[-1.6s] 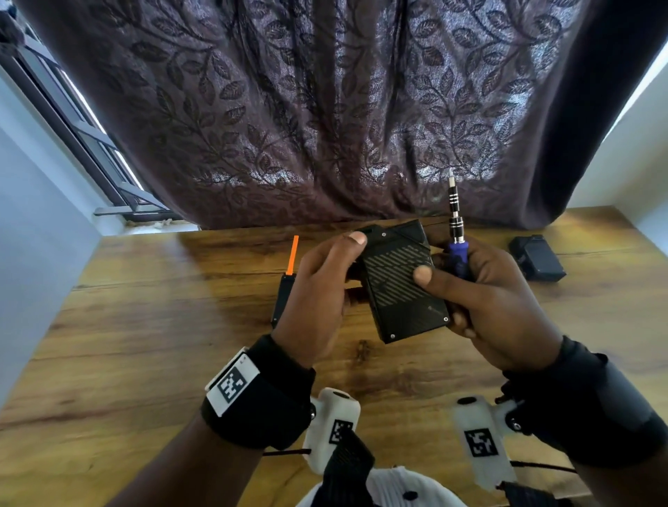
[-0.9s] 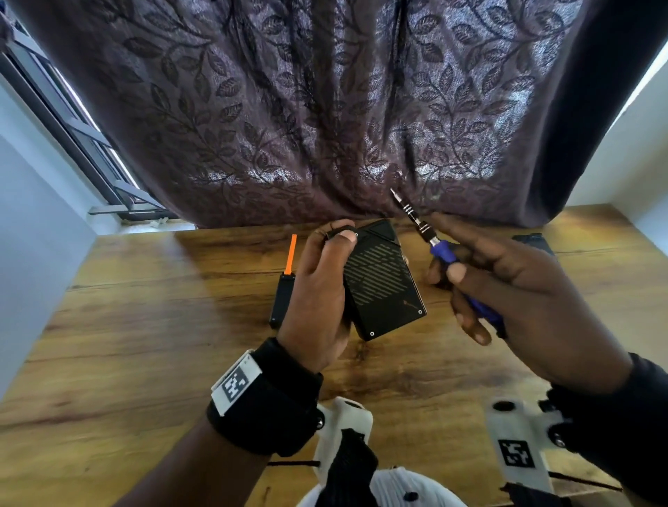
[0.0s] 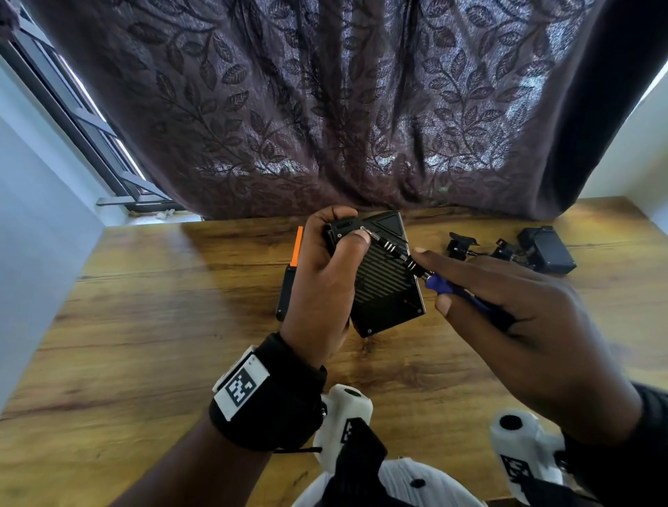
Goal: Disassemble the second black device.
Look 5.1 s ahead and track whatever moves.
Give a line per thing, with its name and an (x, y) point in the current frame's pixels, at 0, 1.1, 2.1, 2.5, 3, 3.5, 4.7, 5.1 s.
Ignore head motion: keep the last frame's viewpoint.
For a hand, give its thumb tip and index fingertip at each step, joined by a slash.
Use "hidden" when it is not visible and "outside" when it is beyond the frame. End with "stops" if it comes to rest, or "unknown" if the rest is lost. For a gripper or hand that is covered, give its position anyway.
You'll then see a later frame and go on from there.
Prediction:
black box device with ribbed panel: (380, 274) (375, 267) (371, 259) (369, 265) (389, 258) (384, 279) (367, 259) (370, 259)
blue-handled precision screwdriver: (434, 280) (455, 264) (449, 261) (446, 272) (471, 265) (456, 274) (440, 277) (443, 270)
left hand: (370, 235)/(362, 218) (396, 255)/(363, 219) (396, 252)/(367, 215) (392, 260)/(369, 223) (414, 255)/(390, 215) (407, 276)/(383, 236) (390, 261)/(365, 225) (391, 262)/(366, 223)
right hand: (441, 298)/(421, 246) (473, 267)/(472, 273) (435, 272)/(466, 266) (426, 293)/(453, 262) (456, 282)/(483, 267) (450, 276)/(471, 282) (431, 307)/(451, 276) (443, 274)/(449, 287)

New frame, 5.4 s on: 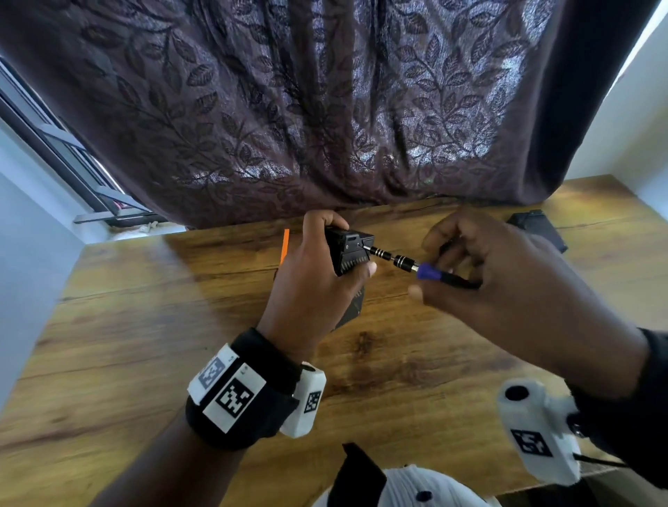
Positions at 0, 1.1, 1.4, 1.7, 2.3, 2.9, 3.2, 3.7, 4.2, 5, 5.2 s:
black box device with ribbed panel: (352, 267) (348, 285) (347, 303) (347, 302) (346, 300) (342, 292) (346, 292) (346, 303) (339, 302) (349, 308) (351, 307)
blue-handled precision screwdriver: (420, 270) (413, 279) (411, 290) (408, 288) (409, 286) (408, 283) (409, 290) (411, 296) (414, 294) (393, 308) (391, 309)
left hand: (375, 264)/(345, 229) (369, 278)/(343, 245) (354, 269)/(342, 257) (350, 267)/(344, 257) (345, 265)/(339, 251) (351, 258)/(334, 241) (351, 265)/(337, 248) (350, 272)/(339, 255) (334, 274)/(334, 254) (330, 272)/(346, 254) (328, 272)/(346, 252)
right hand: (411, 290)/(429, 264) (416, 269)/(413, 283) (418, 269)/(412, 281) (403, 307)/(416, 287) (404, 310)/(412, 283) (401, 300)/(396, 276) (408, 300)/(374, 268) (412, 302)/(378, 272) (416, 302)/(380, 264) (398, 314)/(366, 271) (397, 317)/(363, 273)

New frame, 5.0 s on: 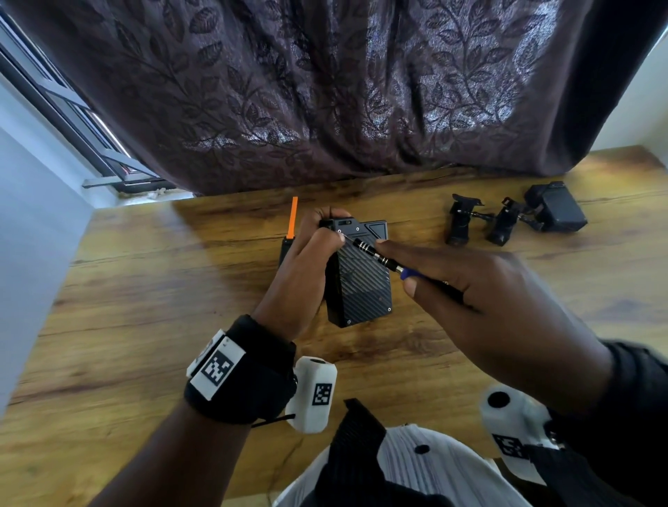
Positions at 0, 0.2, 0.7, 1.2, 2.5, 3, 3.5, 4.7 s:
black box device with ribbed panel: (358, 273) (360, 273) (363, 271) (366, 274) (361, 246) (361, 247) (355, 246) (357, 239)
blue-handled precision screwdriver: (404, 272) (402, 273) (404, 273) (406, 274) (429, 249) (425, 228) (415, 233) (416, 228)
left hand: (339, 236)/(357, 218) (337, 236)/(357, 217) (339, 234)/(357, 215) (341, 237)/(359, 219) (372, 240)/(353, 198) (364, 242)/(349, 203) (363, 239)/(345, 199) (364, 229)/(345, 190)
right hand: (409, 278)/(378, 234) (408, 281)/(374, 236) (412, 279)/(381, 237) (413, 282)/(382, 239) (424, 262)/(432, 244) (452, 238)/(437, 233) (420, 228)/(435, 239) (425, 222)/(437, 238)

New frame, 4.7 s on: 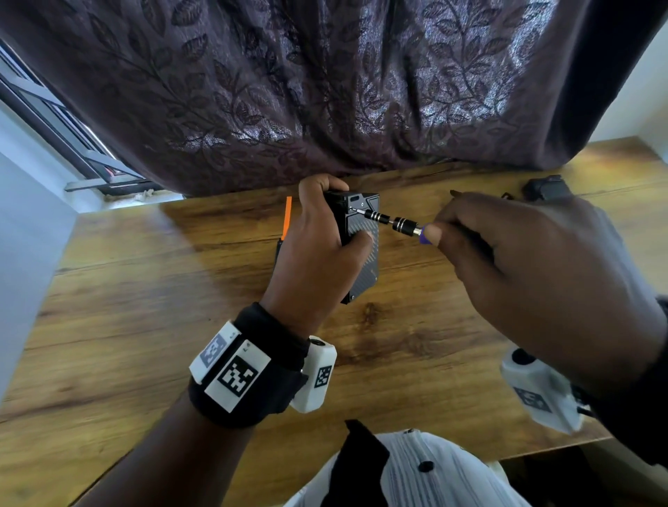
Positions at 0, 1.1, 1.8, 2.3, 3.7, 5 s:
black box device with ribbed panel: (358, 243) (358, 242) (353, 246) (301, 230) (352, 224) (312, 198)
blue-handled precision screwdriver: (423, 233) (421, 228) (413, 232) (428, 228) (413, 202) (412, 282)
left hand: (364, 232)/(344, 192) (363, 230)/(340, 192) (358, 234)/(333, 198) (290, 210)/(298, 204) (365, 266)/(344, 201) (329, 261)/(306, 181)
right hand: (433, 227)/(445, 243) (427, 207)/(449, 242) (412, 233)/(426, 241) (435, 244)/(414, 221) (410, 224)/(412, 251) (431, 300)/(403, 254)

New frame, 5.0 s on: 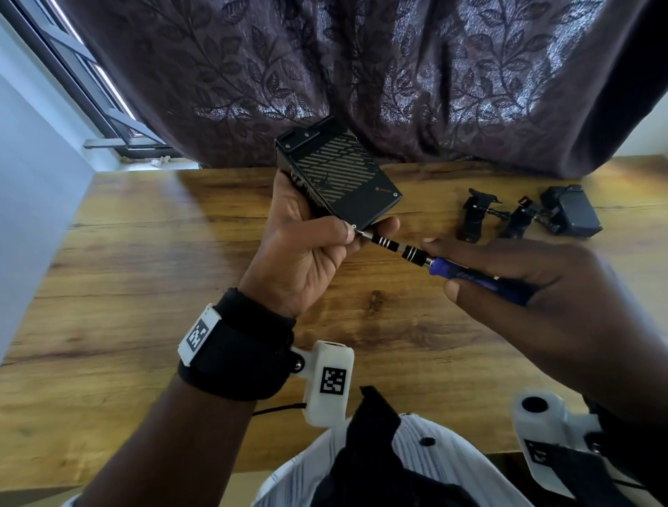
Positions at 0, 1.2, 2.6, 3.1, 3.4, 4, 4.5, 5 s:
black box device with ribbed panel: (338, 176) (349, 162) (366, 132) (364, 136) (361, 111) (373, 135) (373, 140) (373, 147)
blue-handled precision screwdriver: (435, 264) (426, 236) (447, 236) (443, 233) (436, 233) (453, 234) (451, 239) (446, 243)
left hand: (349, 240)/(333, 158) (308, 138)/(353, 129) (341, 110)/(376, 100) (335, 118)/(373, 110) (345, 88)/(378, 88) (358, 104)/(390, 99) (356, 106)/(384, 116) (351, 123)/(385, 119)
right hand: (452, 284)/(430, 236) (460, 236)/(463, 246) (426, 261)/(472, 230) (434, 244)/(457, 253) (411, 265)/(454, 237) (445, 242)/(480, 244) (451, 246)/(478, 264) (453, 243)/(477, 272)

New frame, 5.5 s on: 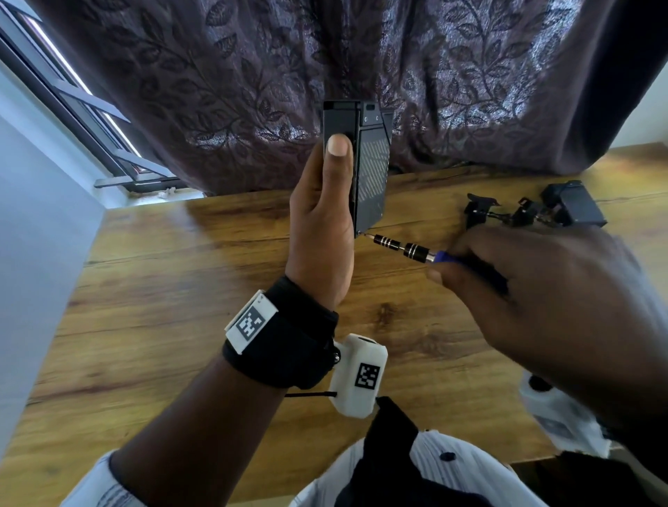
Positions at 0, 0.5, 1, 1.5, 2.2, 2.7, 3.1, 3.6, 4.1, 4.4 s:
black box device with ribbed panel: (360, 166) (367, 172) (369, 185) (361, 166) (356, 168) (350, 173) (344, 168) (347, 162) (356, 168) (355, 176)
blue-handled precision screwdriver: (436, 258) (438, 255) (438, 261) (432, 254) (418, 252) (423, 254) (415, 258) (411, 256) (419, 257) (423, 258)
left hand: (344, 136)/(364, 148) (352, 144)/(368, 158) (345, 165)/(378, 164) (342, 146)/(361, 153) (340, 137)/(367, 156) (340, 131)/(359, 158) (324, 157)/(333, 155) (337, 158)/(353, 163) (337, 147)/(365, 166) (348, 146)/(360, 166)
right hand: (441, 260)/(457, 281) (438, 259)/(466, 276) (434, 279)/(461, 284) (427, 253)/(457, 273) (409, 243)/(463, 269) (405, 267)/(442, 248) (410, 236)/(450, 281) (403, 251)/(430, 285) (412, 255)/(434, 289) (412, 291)/(432, 262)

